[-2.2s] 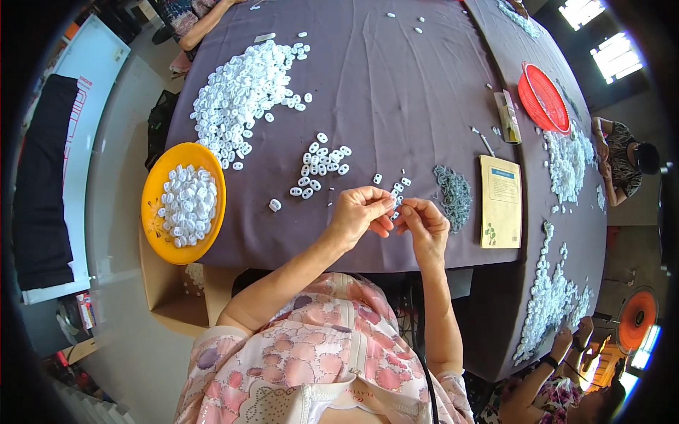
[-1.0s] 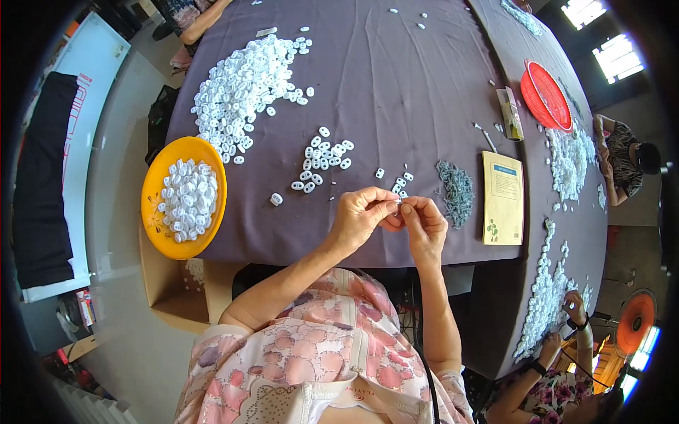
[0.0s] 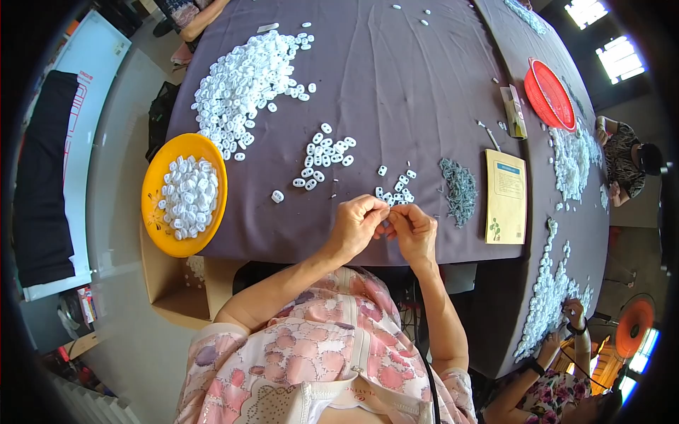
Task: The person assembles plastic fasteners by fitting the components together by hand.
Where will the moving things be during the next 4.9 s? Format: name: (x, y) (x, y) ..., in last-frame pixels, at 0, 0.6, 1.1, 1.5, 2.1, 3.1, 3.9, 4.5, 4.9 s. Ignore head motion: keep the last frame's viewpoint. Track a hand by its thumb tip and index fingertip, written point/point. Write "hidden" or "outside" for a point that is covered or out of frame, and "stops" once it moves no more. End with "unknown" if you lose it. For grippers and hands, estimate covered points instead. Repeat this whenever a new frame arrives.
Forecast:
white oval fastener shell: (348, 160) (348, 160) (351, 168) (365, 188) (376, 188) (371, 187) (371, 187) (378, 197) (371, 203)
small white fastener insert: (387, 211) (338, 199) (339, 192) (351, 191) (359, 194) (362, 193) (368, 189) hidden hidden
small metal spring: (389, 211) (342, 197) (343, 190) (356, 189) (363, 191) (366, 191) hidden hidden hidden
left hand: (387, 208)/(387, 209) (335, 197)/(338, 198) (335, 189)/(339, 190) (347, 186)/(351, 187) (355, 190)/(358, 190) (361, 189)/(362, 193) (364, 184)/(366, 187) (372, 191)/(375, 193) (366, 193)/(370, 199)
right hand: (394, 212)/(390, 213) (351, 170)/(357, 160) (354, 171)/(358, 165) (368, 188)/(365, 181) (380, 188)/(376, 183) (376, 191)/(373, 182) (369, 197)/(375, 182) (372, 201)/(372, 184) (368, 205)/(367, 190)

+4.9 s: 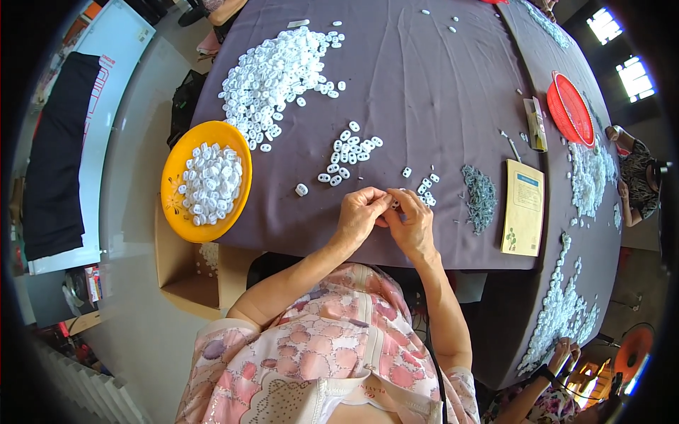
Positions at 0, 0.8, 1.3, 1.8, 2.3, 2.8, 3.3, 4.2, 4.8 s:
white oval fastener shell: (394, 204) (389, 207) (388, 208) (388, 206) (321, 194) (286, 182) stops
small white fastener insert: hidden hidden hidden hidden hidden (402, 193) (402, 193) (400, 193) (402, 210)
left hand: (389, 193)/(392, 200) (384, 199)/(386, 206) (384, 200)/(388, 204) (382, 198)/(387, 204) (319, 194)/(315, 194) (287, 183)/(281, 185) (388, 205)/(387, 197) (398, 205)/(398, 198) (399, 207)/(401, 207)
right hand: (390, 206)/(390, 190) (388, 210)/(388, 197) (388, 211)/(389, 199) (386, 211)/(387, 198) (384, 225)/(386, 211) (458, 222)/(458, 216) (458, 221)/(460, 219) (420, 219)/(418, 216) (409, 214)/(409, 211)

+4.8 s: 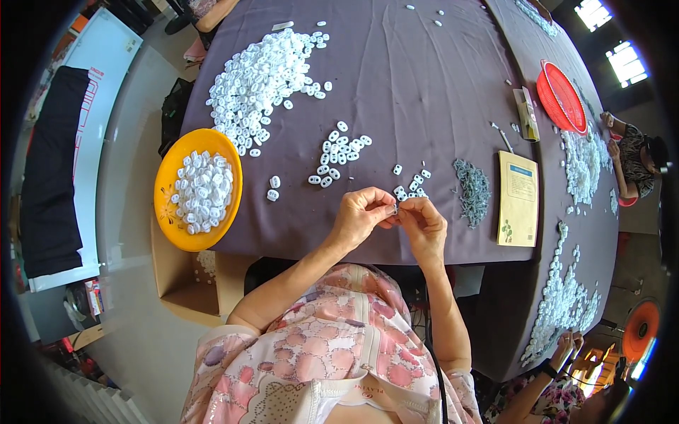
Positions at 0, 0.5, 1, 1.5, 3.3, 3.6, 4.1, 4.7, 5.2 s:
white oval fastener shell: (352, 156) (352, 156) (352, 156) (352, 156) (356, 170) (366, 177) stops
small white fastener insert: (395, 208) (397, 212) (396, 210) (396, 210) (347, 188) (357, 187) (358, 187) (361, 186) (364, 180)
small metal spring: (398, 209) (399, 213) (398, 211) hidden (352, 185) (361, 186) (362, 187) (365, 185) hidden
left hand: (392, 204)/(394, 204) (395, 208)/(396, 208) (395, 205)/(397, 205) (394, 205)/(396, 204) (346, 187)/(346, 183) (353, 184)/(355, 178) (356, 183)/(356, 178) (358, 182)/(360, 179) (360, 178)/(359, 174)
right hand: (402, 211)/(402, 208) (403, 214)/(402, 209) (402, 212)/(402, 204) (402, 210)/(401, 202) (360, 170)/(362, 164) (373, 178)/(370, 171) (373, 179)/(370, 174) (372, 182)/(370, 176) (369, 188)/(371, 174)

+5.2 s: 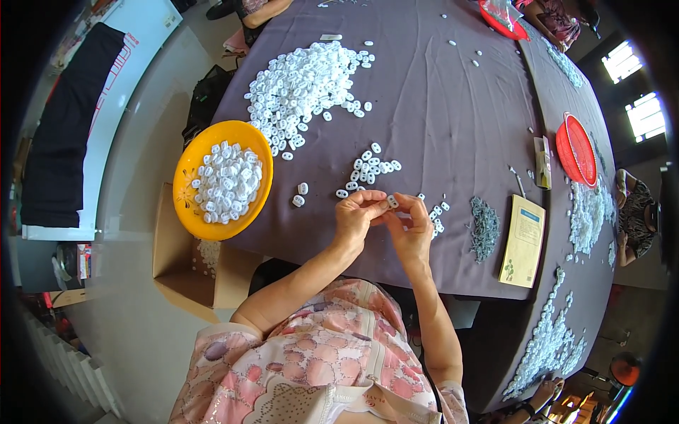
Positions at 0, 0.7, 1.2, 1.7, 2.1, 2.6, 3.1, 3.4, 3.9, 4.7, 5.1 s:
white oval fastener shell: (393, 201) (399, 210) (393, 214) (392, 214) (390, 215) (389, 215) (391, 215) (393, 215) (391, 214) (391, 216) (377, 226)
left hand: (384, 200)/(384, 196) (393, 203)/(394, 201) (388, 206)/(389, 206) (386, 208)/(386, 208) (385, 208)/(385, 210) (384, 209)/(384, 211) (388, 206)/(386, 209) (387, 207)/(386, 210) (387, 208)/(385, 212) (384, 208)/(384, 211) (373, 219)/(374, 215)
right hand: (391, 211)/(395, 198) (394, 214)/(398, 199) (390, 219)/(393, 204) (392, 220)/(392, 205) (391, 218)/(391, 205) (388, 218)/(392, 206) (389, 219)/(392, 204) (388, 220)/(392, 205) (389, 219)/(391, 207) (388, 218)/(392, 206) (440, 225)/(440, 220)

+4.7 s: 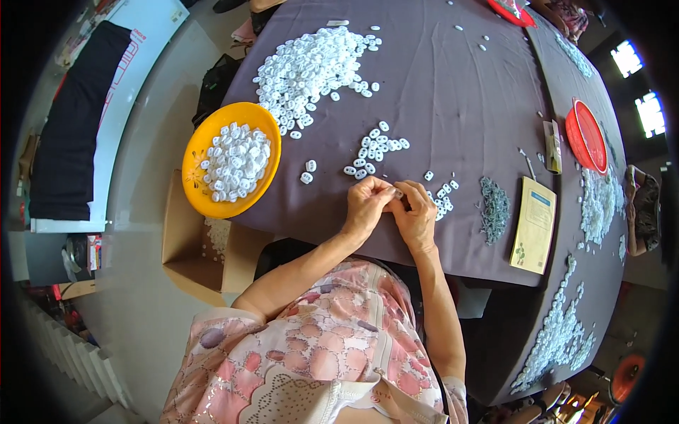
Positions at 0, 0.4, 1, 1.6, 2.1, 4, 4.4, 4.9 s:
white oval fastener shell: (399, 194) (385, 203) (310, 181) (308, 176) stops
left hand: (392, 186)/(392, 190) (381, 197)/(382, 193) (308, 179)/(307, 176) (313, 175)/(312, 166) (384, 192)/(388, 185) (416, 192)/(412, 196) (413, 202)/(412, 202) (409, 198)/(409, 196)
right hand: (395, 197)/(399, 184) (448, 204)/(448, 198) (481, 208)/(481, 205) (480, 209)/(480, 207) (477, 212)/(478, 203) (423, 198)/(425, 199) (419, 198)/(421, 198) (431, 202)/(431, 201)

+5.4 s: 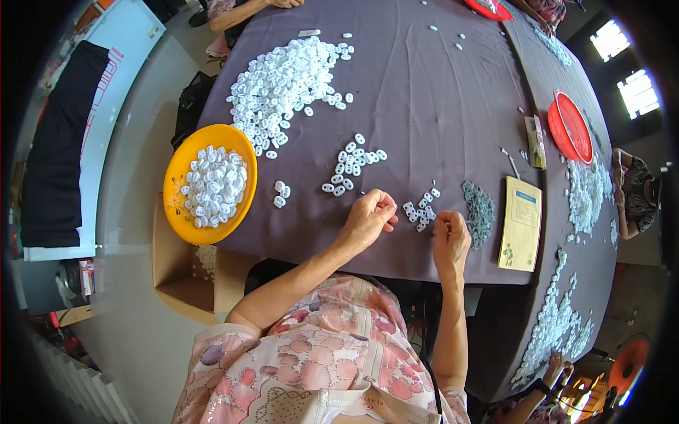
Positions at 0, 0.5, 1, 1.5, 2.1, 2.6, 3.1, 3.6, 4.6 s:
white oval fastener shell: (348, 184) (348, 184) (348, 184) (348, 184) (348, 184) (348, 184) (348, 184) (350, 186) (383, 204)
small white fastener insert: (393, 211) (395, 213) (396, 214) (397, 219) (397, 219) (393, 215) (340, 206) (337, 205) (375, 207)
small metal spring: (437, 219) (426, 204) (405, 224) (400, 222) (399, 221) (395, 217) (345, 207) (342, 205) (379, 208)
left hand: (394, 205)/(394, 207) (409, 196)/(408, 196) (395, 212)/(397, 209) (397, 216)/(397, 214) (396, 216)/(396, 215) (391, 212)/(392, 210) (338, 206)/(339, 200) (336, 205)/(337, 197) (374, 203)/(375, 198)
right hand: (443, 218)/(442, 216) (432, 205)/(432, 203) (412, 225)/(409, 220) (401, 225)/(401, 221) (403, 224)/(403, 220) (399, 220)/(399, 217) (367, 194)/(365, 187) (352, 188)/(358, 183) (388, 208)/(388, 202)

